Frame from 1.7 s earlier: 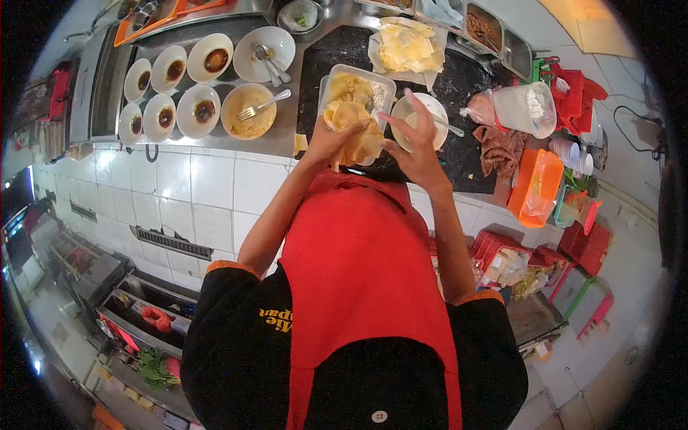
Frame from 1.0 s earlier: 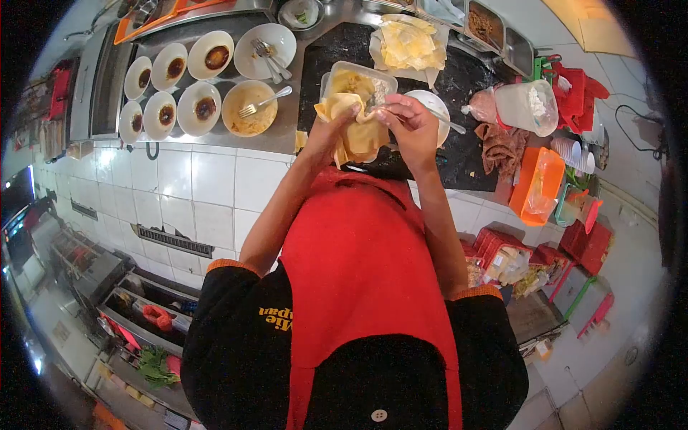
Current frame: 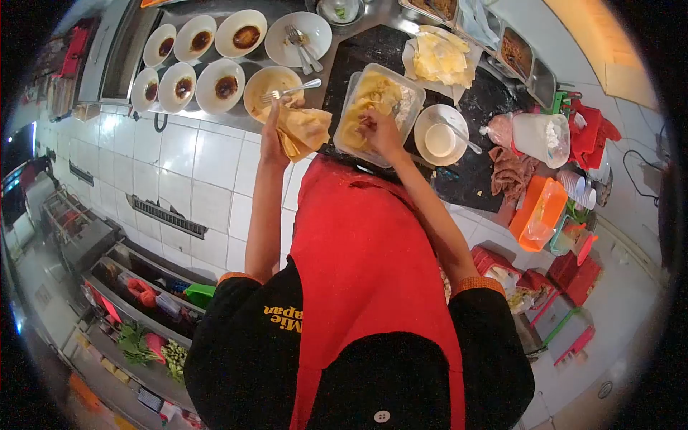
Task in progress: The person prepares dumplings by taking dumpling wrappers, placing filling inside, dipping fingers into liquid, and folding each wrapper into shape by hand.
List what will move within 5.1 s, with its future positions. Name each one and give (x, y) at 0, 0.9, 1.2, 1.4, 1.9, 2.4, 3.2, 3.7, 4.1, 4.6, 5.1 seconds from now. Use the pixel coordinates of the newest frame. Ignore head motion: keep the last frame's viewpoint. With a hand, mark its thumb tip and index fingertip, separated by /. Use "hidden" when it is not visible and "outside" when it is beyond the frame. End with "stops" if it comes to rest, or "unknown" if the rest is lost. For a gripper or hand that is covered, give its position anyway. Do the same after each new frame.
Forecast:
stack of yellow dumpling wrappers: (302, 129) (361, 129) (366, 131) (368, 133) (365, 132) (359, 119) (353, 117) (346, 129) (317, 132) (329, 137) (369, 133)
yellow dumpling wrapper: hidden hidden hidden hidden hidden (383, 146) (383, 134) (383, 118) (387, 103) (396, 96) (400, 99)
left hand: (270, 102)/(291, 95) (359, 99)/(380, 96) (358, 99)/(378, 101) (362, 103)/(380, 106) (349, 94)/(382, 103) (380, 121)/(376, 110) (369, 106)/(372, 105) (359, 116)/(359, 108) (286, 105)/(304, 99) (303, 107)/(327, 98) (364, 102)/(385, 98)
right hand: (356, 131)/(359, 121) (383, 130)/(389, 116) (389, 129)/(394, 117) (391, 129)/(396, 115) (388, 131)/(390, 114) (395, 130)/(402, 108) (398, 122)/(402, 107) (400, 114)/(399, 102) (400, 92)/(397, 86) (391, 106)/(391, 97) (393, 134)/(396, 119)

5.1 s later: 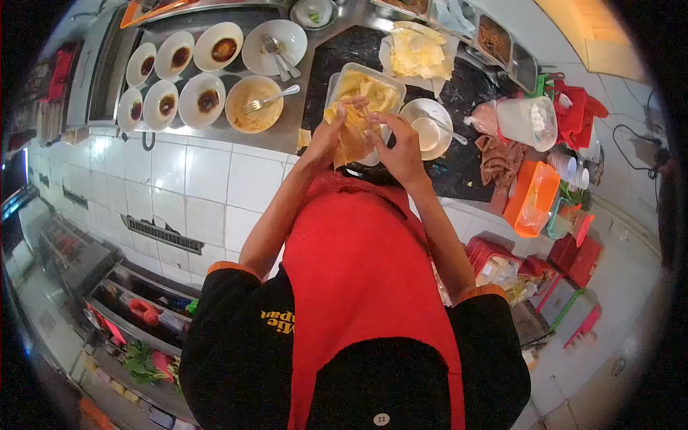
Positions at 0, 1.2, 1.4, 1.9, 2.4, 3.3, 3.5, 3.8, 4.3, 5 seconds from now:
stack of yellow dumpling wrappers: (349, 133) (365, 141) (359, 144) (356, 154) (361, 167) (420, 167) (417, 164) (395, 153) (381, 156) (380, 156)
yellow dumpling wrapper: hidden hidden hidden hidden (380, 152) (438, 189) (437, 178) (415, 164) (405, 172) (409, 169)
left hand: (341, 103)/(362, 97) (359, 107)/(378, 115) (351, 110)/(371, 116) (348, 116)/(364, 125) (354, 126)/(375, 132) (439, 166)/(430, 146) (436, 163)/(427, 145) (411, 150)/(402, 137) (399, 150)/(388, 137) (396, 143)/(390, 134)
right hand: (373, 132)/(374, 117) (391, 130)/(395, 116) (384, 128)/(388, 116) (375, 131)/(378, 119) (407, 156)/(412, 145) (455, 177)/(459, 144) (453, 167)/(459, 142) (437, 155)/(443, 137) (419, 171)/(424, 149) (422, 159)/(424, 144)

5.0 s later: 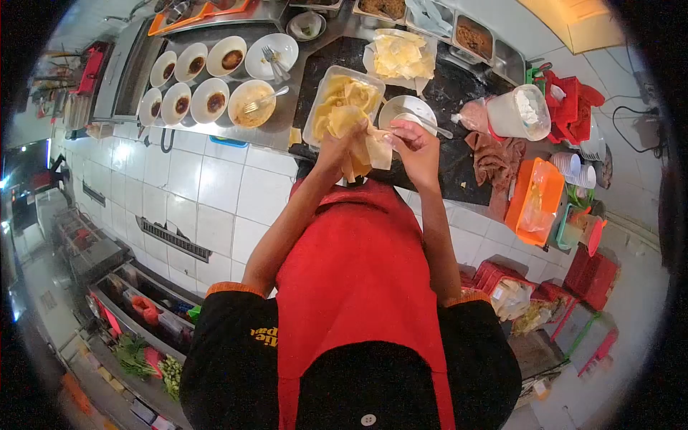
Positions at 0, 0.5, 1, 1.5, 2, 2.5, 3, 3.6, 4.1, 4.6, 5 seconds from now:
stack of yellow dumpling wrappers: (349, 137) (335, 146) (289, 149) (310, 131) (335, 125) (336, 130) (337, 138) (286, 156) (310, 140) (355, 137) (375, 134)
yellow dumpling wrapper: (377, 148) (357, 145) (347, 107) hidden hidden hidden hidden hidden hidden hidden hidden
yellow dumpling wrapper: hidden hidden hidden hidden (354, 136) (356, 140) (353, 146) (343, 118) hidden hidden hidden
left hand: (362, 123)/(360, 118) (343, 135)/(341, 129) (271, 125)/(286, 124) (306, 109)/(315, 104) (349, 118)/(345, 111) (350, 120)/(344, 110) (346, 135)/(343, 124) (261, 132)/(280, 130) (291, 113)/(311, 105) (353, 104)/(369, 105) (377, 97)/(396, 101)
right hand: (389, 136)/(390, 122) (365, 132)/(362, 120) (355, 98)/(354, 91) (332, 117)/(334, 105) (370, 124)/(364, 108) (370, 132)/(368, 116) (356, 127)/(356, 112) (349, 112)/(345, 104) (342, 114)/(344, 100) (375, 132)/(376, 118) (396, 132)/(401, 116)

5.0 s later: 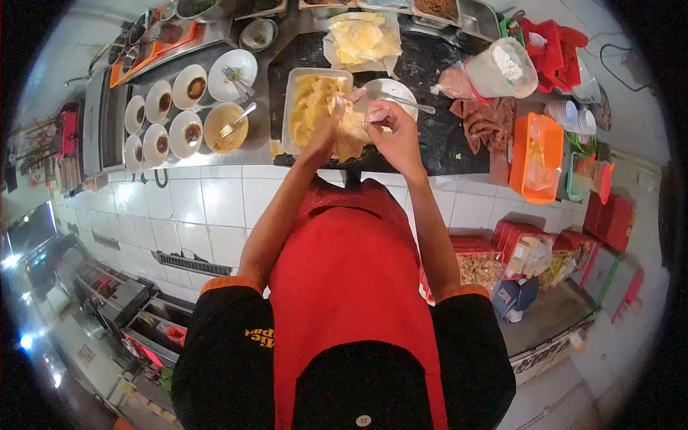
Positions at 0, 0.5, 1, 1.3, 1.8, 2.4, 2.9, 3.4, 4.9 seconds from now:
stack of yellow dumpling wrappers: (348, 133) (353, 132) (339, 127) (328, 128) (335, 126) (332, 130) (308, 151) (278, 152) (320, 141)
yellow dumpling wrapper: (358, 127) (376, 136) (359, 125) (349, 128) (354, 132) (352, 132) (342, 123) (317, 116) hidden
left hand: (339, 95)/(362, 92) (372, 120)/(368, 115) (350, 116)/(349, 111) (337, 117)/(334, 109) (352, 120)/(349, 111) (342, 111)/(345, 106) (296, 125)/(308, 119) (245, 141)/(259, 123) (319, 118)/(319, 107)
right hand: (369, 125)/(371, 107) (390, 127)/(394, 115) (390, 124)/(390, 112) (388, 137)/(391, 123) (358, 128)/(349, 108) (363, 117)/(365, 105) (356, 107)/(355, 98) (323, 115)/(321, 110) (350, 129)/(347, 111)

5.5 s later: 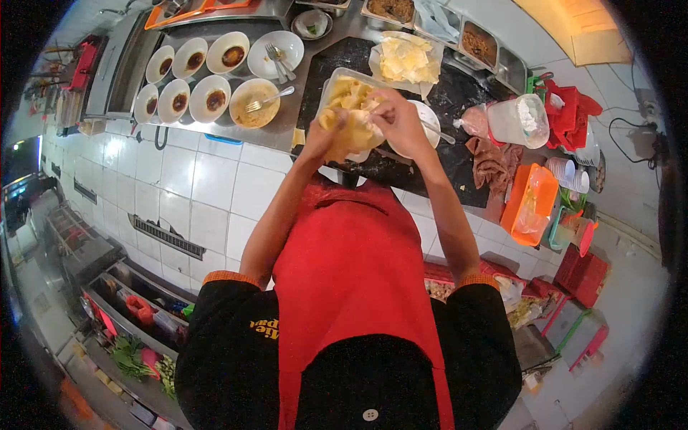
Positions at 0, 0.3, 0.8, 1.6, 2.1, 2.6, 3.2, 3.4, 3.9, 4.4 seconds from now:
stack of yellow dumpling wrappers: (339, 131) (297, 132) (293, 131) (289, 137) (316, 133) (344, 129) (364, 134) (370, 137) (357, 151) (370, 147)
yellow dumpling wrapper: (362, 128) (371, 113) (344, 127) hidden hidden hidden hidden hidden hidden hidden
yellow dumpling wrapper: hidden hidden hidden hidden hidden hidden (381, 144) (386, 138) (399, 150) (384, 164)
left hand: (344, 114)/(347, 114) (289, 107)/(300, 105) (285, 105)/(293, 104) (267, 115)/(283, 108) (289, 112)/(316, 100) (338, 103)/(359, 93) (378, 127)/(374, 119) (383, 138)/(379, 128) (354, 124)/(367, 124) (388, 139)/(384, 125)
right hand: (370, 118)/(370, 99) (382, 107)/(383, 92) (354, 128)/(351, 116) (355, 97)/(356, 85) (363, 82)/(362, 68) (369, 121)/(372, 108) (401, 130)/(404, 116) (404, 132)/(404, 123) (400, 138)/(397, 119) (391, 152)/(397, 127)

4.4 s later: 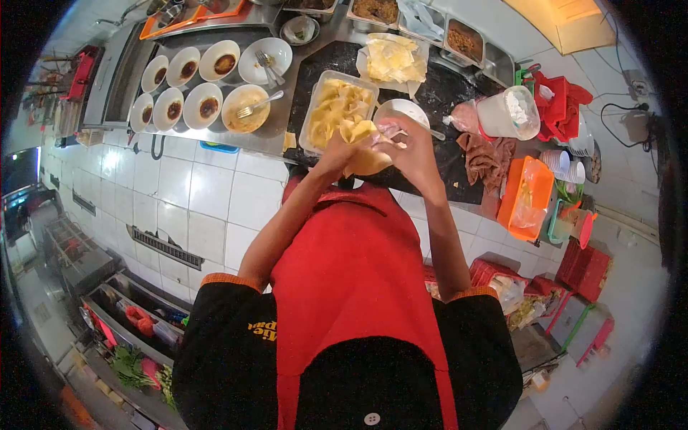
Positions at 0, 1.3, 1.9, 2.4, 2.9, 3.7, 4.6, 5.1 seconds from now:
stack of yellow dumpling wrappers: (358, 144) (345, 153) (289, 154) (272, 162) (277, 161) (295, 140) (343, 135) (355, 142)
yellow dumpling wrapper: (372, 159) (359, 163) (384, 130) (376, 114) (342, 108) (335, 94) (357, 97) (357, 97)
left hand: (375, 135)/(371, 122) (355, 145)/(349, 135) (277, 131)/(291, 130) (254, 142)/(264, 136) (260, 140)/(271, 135) (275, 120)/(296, 110) (327, 108)/(349, 103) (371, 136)/(365, 127)
right hand: (378, 147)/(382, 122) (368, 148)/(364, 135) (391, 123)/(391, 114) (385, 106)/(382, 96) (346, 91)/(344, 85) (337, 92)/(337, 87) (361, 129)/(363, 120) (392, 139)/(396, 130)

